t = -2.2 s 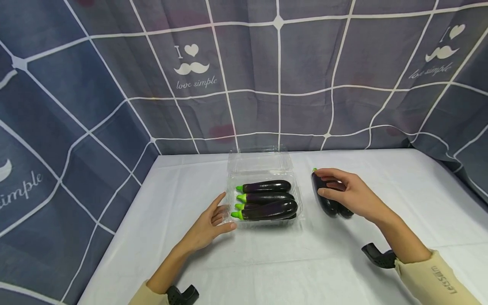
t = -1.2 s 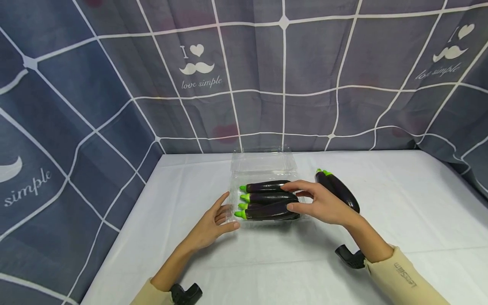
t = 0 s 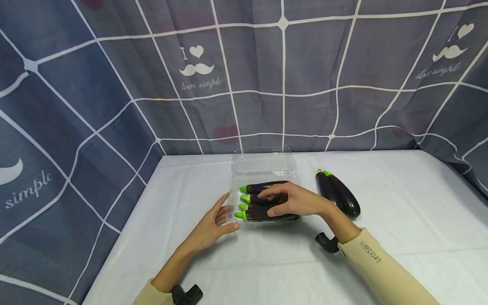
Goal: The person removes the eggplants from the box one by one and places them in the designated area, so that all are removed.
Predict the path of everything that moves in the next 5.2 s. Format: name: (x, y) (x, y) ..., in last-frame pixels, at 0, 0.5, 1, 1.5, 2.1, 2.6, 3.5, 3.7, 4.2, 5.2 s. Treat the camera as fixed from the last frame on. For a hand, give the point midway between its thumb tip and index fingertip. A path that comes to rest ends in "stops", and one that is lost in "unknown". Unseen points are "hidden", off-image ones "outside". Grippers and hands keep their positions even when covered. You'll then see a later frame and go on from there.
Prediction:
dark purple eggplant with green stem: (265, 213) (266, 212) (265, 211) (265, 209) (266, 206) (273, 194) (284, 193) (284, 193) (291, 190) (311, 192)
right hand: (261, 207) (264, 217) (263, 216) (263, 214) (264, 210) (272, 197) (276, 192) (277, 191) (284, 188) (305, 189)

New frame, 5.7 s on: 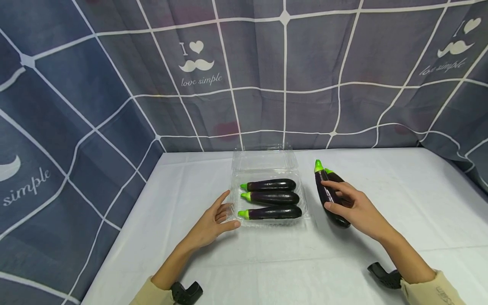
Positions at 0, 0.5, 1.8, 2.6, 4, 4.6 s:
dark purple eggplant with green stem: (329, 196) (348, 198) (365, 195) (360, 194) stops
right hand: (323, 192) (343, 195) (360, 187) stops

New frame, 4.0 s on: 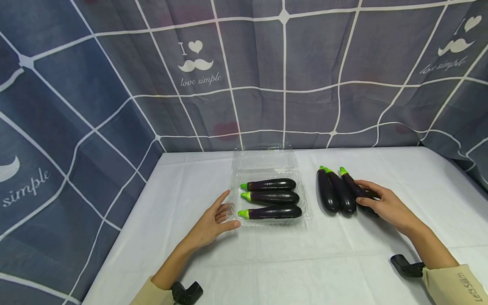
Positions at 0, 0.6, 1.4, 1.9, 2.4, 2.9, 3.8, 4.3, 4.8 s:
right hand: (356, 191) (359, 190) (360, 190) (358, 191) (358, 191) (359, 190) (343, 184) (322, 188) (304, 191)

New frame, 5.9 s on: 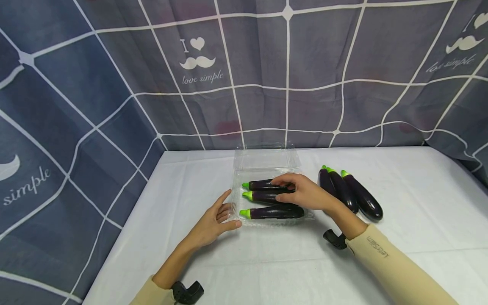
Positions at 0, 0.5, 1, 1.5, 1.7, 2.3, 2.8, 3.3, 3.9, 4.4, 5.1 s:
dark purple eggplant with green stem: (271, 197) (271, 197) (269, 197) (269, 198) (268, 199) (269, 200) (268, 200) (268, 197) (268, 195) (268, 195) (272, 187)
right hand: (272, 192) (268, 193) (266, 197) (266, 199) (265, 199) (266, 197) (266, 200) (264, 195) (264, 199) (265, 202) (267, 191)

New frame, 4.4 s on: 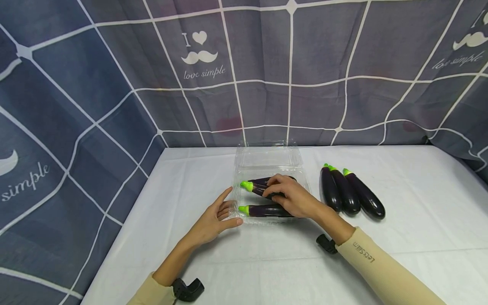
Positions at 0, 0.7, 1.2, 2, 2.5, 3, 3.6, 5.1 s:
dark purple eggplant with green stem: (269, 192) (273, 184) (272, 184) (278, 177) (280, 176) (281, 175) (283, 176) (360, 188)
right hand: (266, 200) (268, 188) (267, 191) (271, 180) (273, 177) (274, 174) (276, 173) (352, 184)

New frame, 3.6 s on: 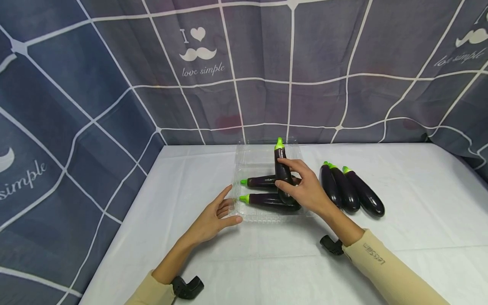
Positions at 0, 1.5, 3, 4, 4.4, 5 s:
dark purple eggplant with green stem: (283, 175) (360, 187) (385, 194) stops
right hand: (275, 171) (351, 183) (377, 187) (377, 189) (378, 189) (385, 189)

